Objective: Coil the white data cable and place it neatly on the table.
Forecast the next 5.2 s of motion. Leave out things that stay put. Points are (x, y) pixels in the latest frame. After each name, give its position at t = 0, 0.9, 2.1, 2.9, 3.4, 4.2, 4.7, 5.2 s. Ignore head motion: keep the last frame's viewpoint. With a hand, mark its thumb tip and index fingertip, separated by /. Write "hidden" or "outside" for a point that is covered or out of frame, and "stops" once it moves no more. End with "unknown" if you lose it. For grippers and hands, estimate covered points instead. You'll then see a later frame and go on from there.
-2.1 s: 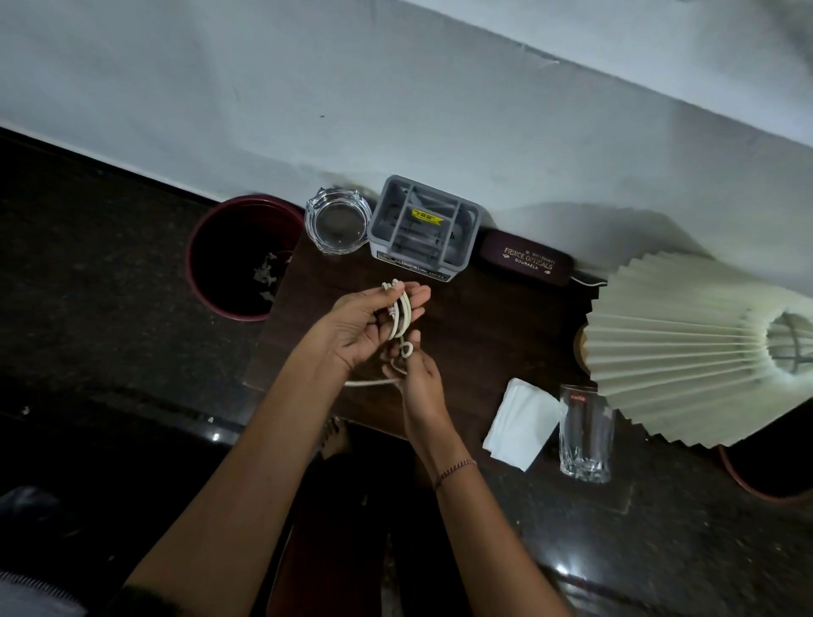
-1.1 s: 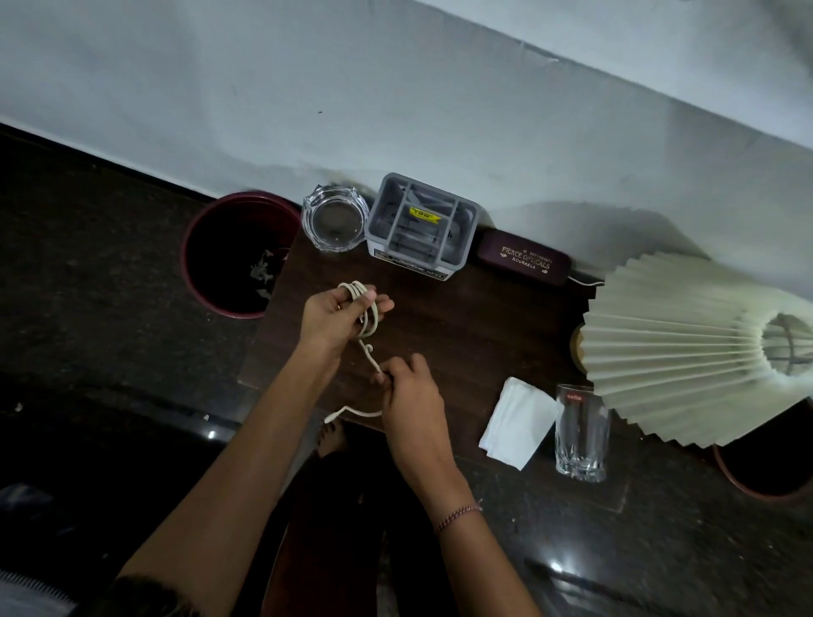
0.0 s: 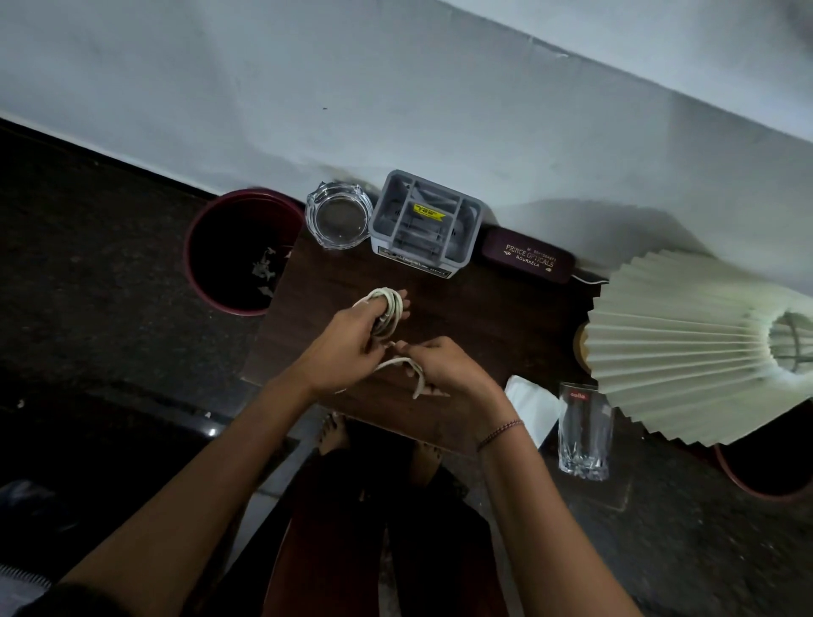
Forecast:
white data cable: (389, 314) (410, 352) (418, 431) (402, 324) (398, 337) (392, 336) (393, 334) (410, 332)
left hand: (378, 340)/(403, 302) (405, 376)/(421, 356) (423, 454)/(456, 436) (409, 309)/(419, 293) (387, 309)/(414, 319) (377, 290)/(365, 334) (379, 290)/(368, 333) (390, 294)/(405, 327)
right hand: (392, 338)/(399, 370) (437, 312)/(446, 349) (477, 296)/(475, 305) (406, 366)/(414, 368) (422, 321)/(432, 324) (414, 347)/(412, 347) (399, 364)/(411, 334) (411, 346)/(412, 327)

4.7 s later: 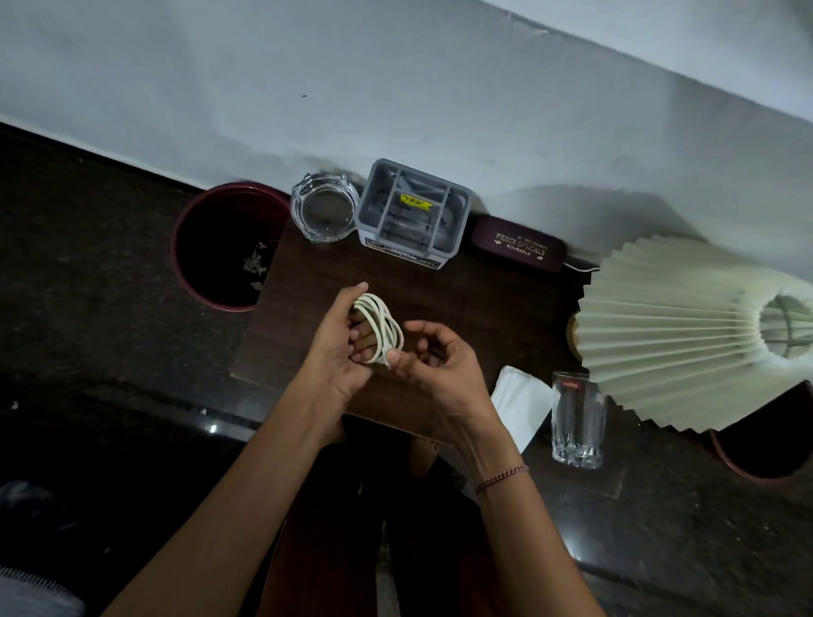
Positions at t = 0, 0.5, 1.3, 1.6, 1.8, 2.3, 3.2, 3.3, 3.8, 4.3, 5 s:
white data cable: (380, 327) (398, 325) (422, 336) (399, 325) (411, 325) (428, 321) (445, 322) (442, 319) (436, 325) (423, 342) (445, 326)
left hand: (365, 283)/(353, 327) (377, 287)/(392, 319) (411, 312)/(416, 342) (375, 286)/(396, 322) (385, 286)/(404, 322) (414, 302)/(427, 326) (411, 318)/(415, 324) (414, 322)/(416, 326) (421, 326)/(407, 323) (410, 290)/(446, 262) (426, 326)/(425, 324)
right hand: (386, 358)/(398, 327) (399, 339)/(401, 320) (413, 328)/(413, 329) (399, 353)/(401, 322) (402, 345)/(410, 317) (427, 327)/(420, 314) (452, 326)/(463, 317) (448, 324)/(458, 314) (446, 326)/(461, 314) (436, 340)/(439, 324) (452, 328)/(463, 318)

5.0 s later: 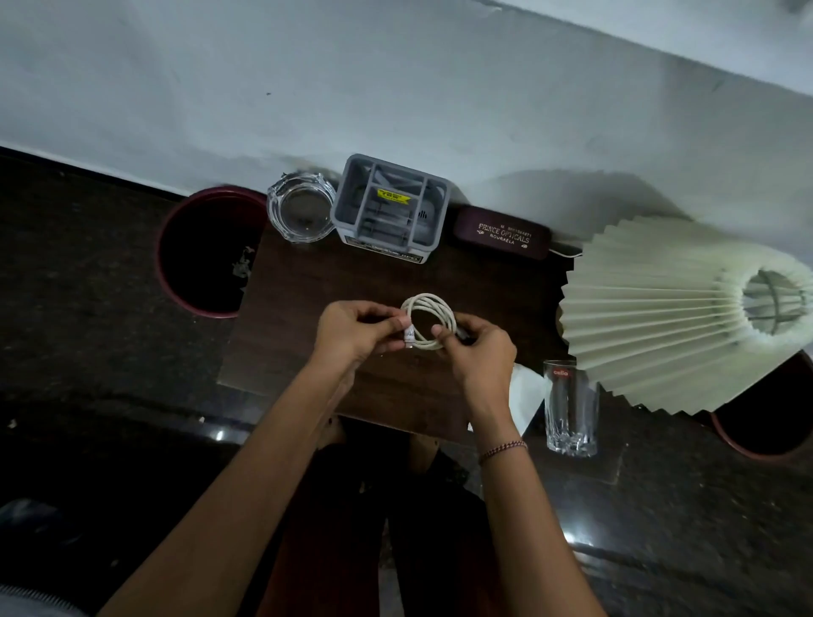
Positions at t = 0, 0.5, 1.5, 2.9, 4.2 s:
white data cable: (428, 321) (421, 327) (419, 330) (435, 345) (446, 331)
left hand: (408, 322)/(407, 319) (405, 320)/(392, 315) (414, 326)/(402, 322) (422, 354)/(412, 345) (424, 323)/(428, 315)
right hand: (436, 322)/(447, 311) (424, 329)/(440, 318) (429, 333)/(436, 315) (444, 352)/(450, 341) (448, 337)/(445, 329)

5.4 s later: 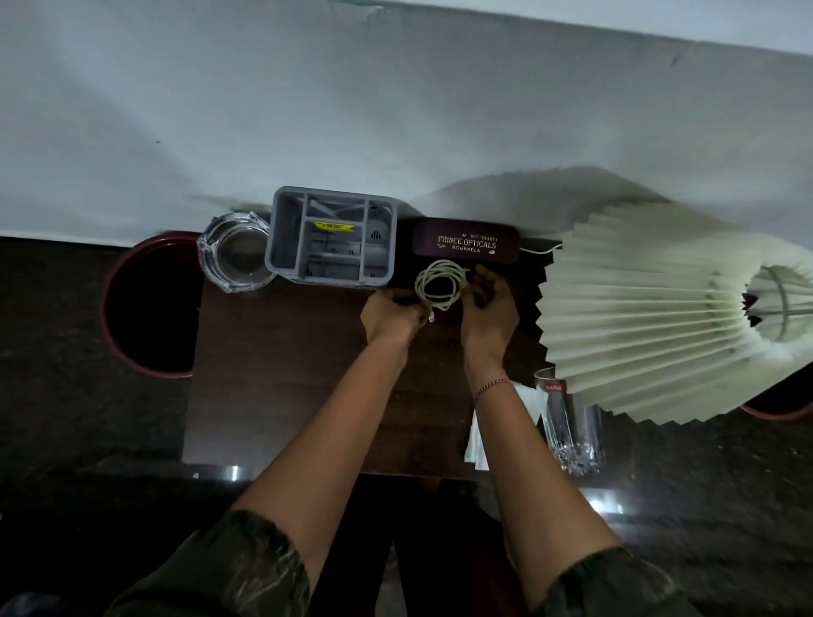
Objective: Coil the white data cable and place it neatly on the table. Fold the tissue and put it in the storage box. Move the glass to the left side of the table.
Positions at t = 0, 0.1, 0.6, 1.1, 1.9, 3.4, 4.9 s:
white tissue: (478, 443) (478, 443) (478, 434) (472, 436) (436, 416) (256, 227) (275, 222)
left hand: (431, 308)/(415, 298) (428, 309)/(413, 299) (424, 366)/(426, 352) (408, 409)/(414, 397) (428, 400)/(410, 375) (220, 201)/(248, 188) (504, 391)/(487, 364)
right hand: (463, 288)/(478, 269) (465, 284)/(477, 266) (485, 399)/(478, 385) (492, 412)/(491, 390) (438, 397)/(442, 393) (283, 157)/(265, 203) (520, 405)/(508, 416)

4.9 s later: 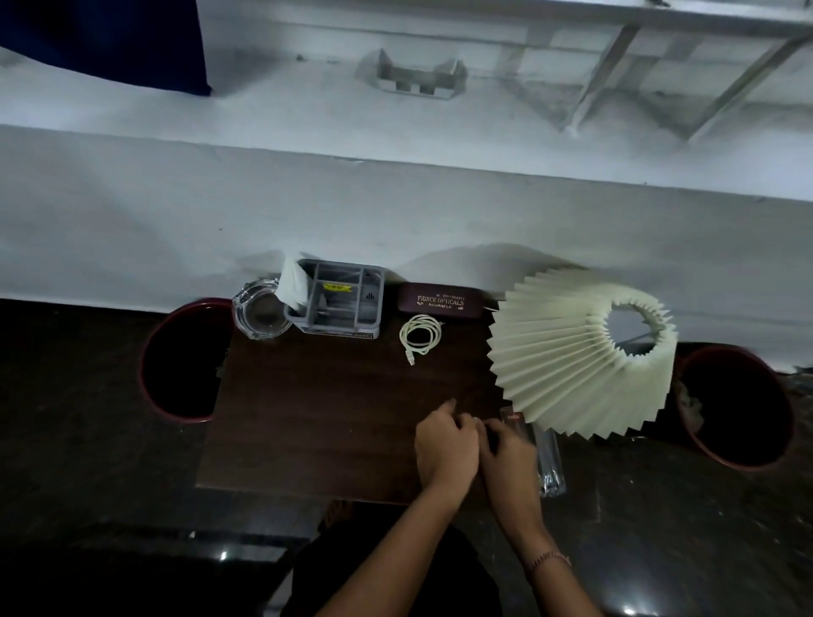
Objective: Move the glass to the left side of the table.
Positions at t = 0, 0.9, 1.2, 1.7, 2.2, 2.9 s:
clear drinking glass: (546, 461) (526, 446) (454, 442) (300, 392) (223, 289) (249, 295)
left hand: (460, 408)/(451, 391) (474, 429)/(484, 436) (414, 407)/(416, 437) (263, 379)/(262, 385) (192, 280)/(186, 286) (227, 292)/(216, 299)
right hand: (475, 421)/(467, 433) (503, 466)/(539, 450) (421, 470)/(471, 438) (276, 438)/(306, 375) (230, 276)/(245, 276) (266, 286)/(268, 290)

